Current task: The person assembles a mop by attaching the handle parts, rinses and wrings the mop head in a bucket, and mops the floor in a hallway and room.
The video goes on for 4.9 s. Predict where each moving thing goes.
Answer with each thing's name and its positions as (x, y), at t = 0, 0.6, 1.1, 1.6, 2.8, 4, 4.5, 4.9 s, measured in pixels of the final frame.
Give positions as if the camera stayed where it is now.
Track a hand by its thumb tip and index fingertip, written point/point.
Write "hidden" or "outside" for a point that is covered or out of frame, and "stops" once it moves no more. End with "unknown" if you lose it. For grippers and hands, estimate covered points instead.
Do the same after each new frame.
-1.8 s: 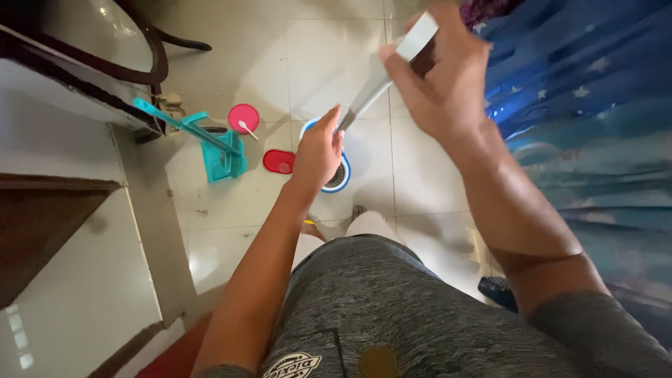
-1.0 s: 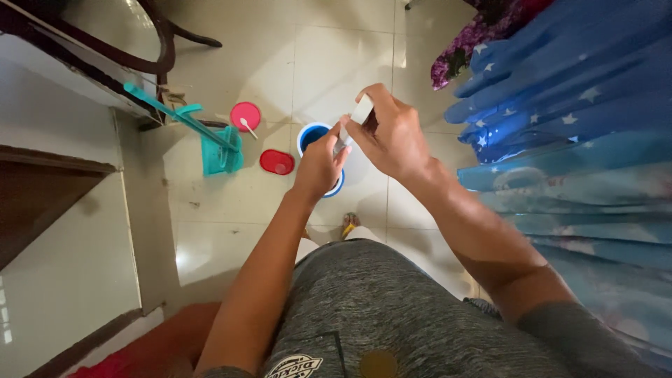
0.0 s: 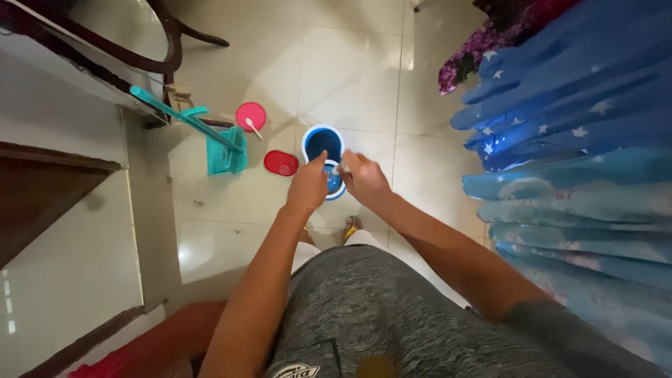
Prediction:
spin mop with white and steel handle and round blue head: (335, 171) (338, 166) (338, 171) (334, 177) (331, 174) (334, 175) (337, 156) (330, 174)
left hand: (324, 173)/(327, 152) (339, 177)/(337, 150) (337, 183)/(334, 160) (330, 184)/(330, 160) (326, 178)/(326, 153) (325, 179)/(323, 150) (331, 170)/(328, 142) (323, 180)/(320, 148)
right hand: (341, 169)/(345, 160) (338, 162)/(342, 144) (344, 171)/(346, 162) (339, 180)/(340, 169) (336, 179)/(333, 167) (341, 176)/(339, 167) (342, 146)/(350, 128) (335, 174)/(334, 166)

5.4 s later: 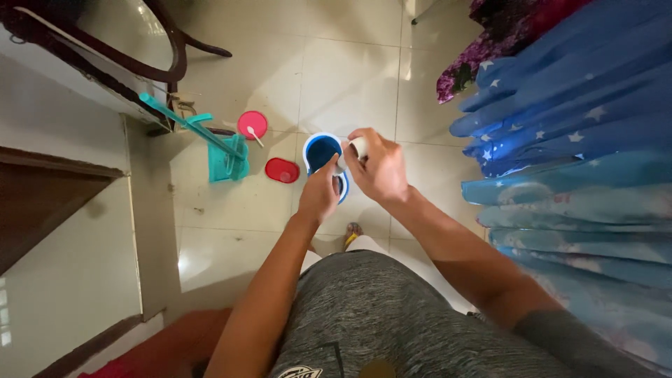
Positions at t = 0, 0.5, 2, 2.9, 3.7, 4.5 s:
spin mop with white and steel handle and round blue head: (340, 166) (333, 184) (334, 187) (335, 185) (336, 189) (339, 183)
left hand: (335, 178)/(336, 153) (325, 190)/(327, 169) (327, 190)/(327, 163) (328, 185)/(326, 156) stops
right hand: (347, 148)/(354, 143) (332, 183)/(330, 177) (330, 184)/(331, 178) (334, 190)/(336, 179) (332, 189)/(331, 182) (337, 186)/(337, 179)

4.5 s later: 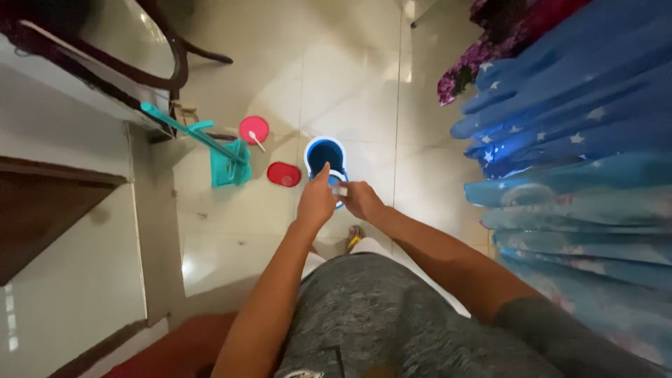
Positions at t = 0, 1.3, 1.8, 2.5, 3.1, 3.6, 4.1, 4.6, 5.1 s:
spin mop with white and steel handle and round blue head: (338, 190) (327, 179) (323, 165) (332, 126) (258, 194) (176, 290) (90, 340) (40, 346) outside
left hand: (331, 193)/(325, 164) (316, 185)/(316, 160) (335, 170)/(335, 157) (360, 123)/(327, 94) (247, 226)/(238, 222) (207, 288)/(195, 283) (111, 354)/(103, 344) (55, 354)/(50, 347) (4, 352)/outside
right hand: (336, 193)/(336, 185) (330, 165)/(337, 161) (319, 149)/(331, 129) (336, 177)/(326, 163) (268, 213)/(264, 208) (156, 312)/(153, 301) (94, 351)/(77, 337) (68, 332)/(45, 321) outside

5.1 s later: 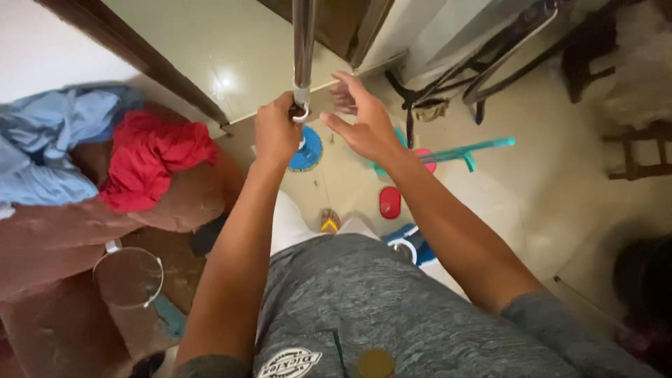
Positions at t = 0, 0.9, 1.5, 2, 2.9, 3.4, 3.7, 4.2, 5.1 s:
spin mop with white and steel handle and round blue head: (301, 103) outside outside outside outside outside outside outside outside
left hand: (294, 118)/(299, 106) outside outside outside outside outside outside outside outside
right hand: (325, 121)/(335, 76) outside outside outside outside outside outside outside unknown

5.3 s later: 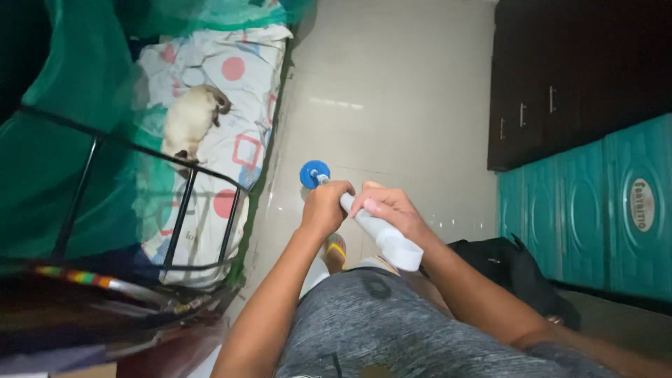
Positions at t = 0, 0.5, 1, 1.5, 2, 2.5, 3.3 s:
spin mop with white and steel handle and round blue head: (341, 197) (327, 89) (341, 14) outside outside outside outside
left hand: (346, 207)/(351, 197) (343, 123)/(350, 115) (347, 62)/(355, 44) (413, 24)/(412, 40) outside/(434, 3) outside outside
right hand: (370, 208)/(356, 222) (362, 114)/(347, 117) (361, 62)/(360, 59) (432, 12)/(419, 14) outside outside outside

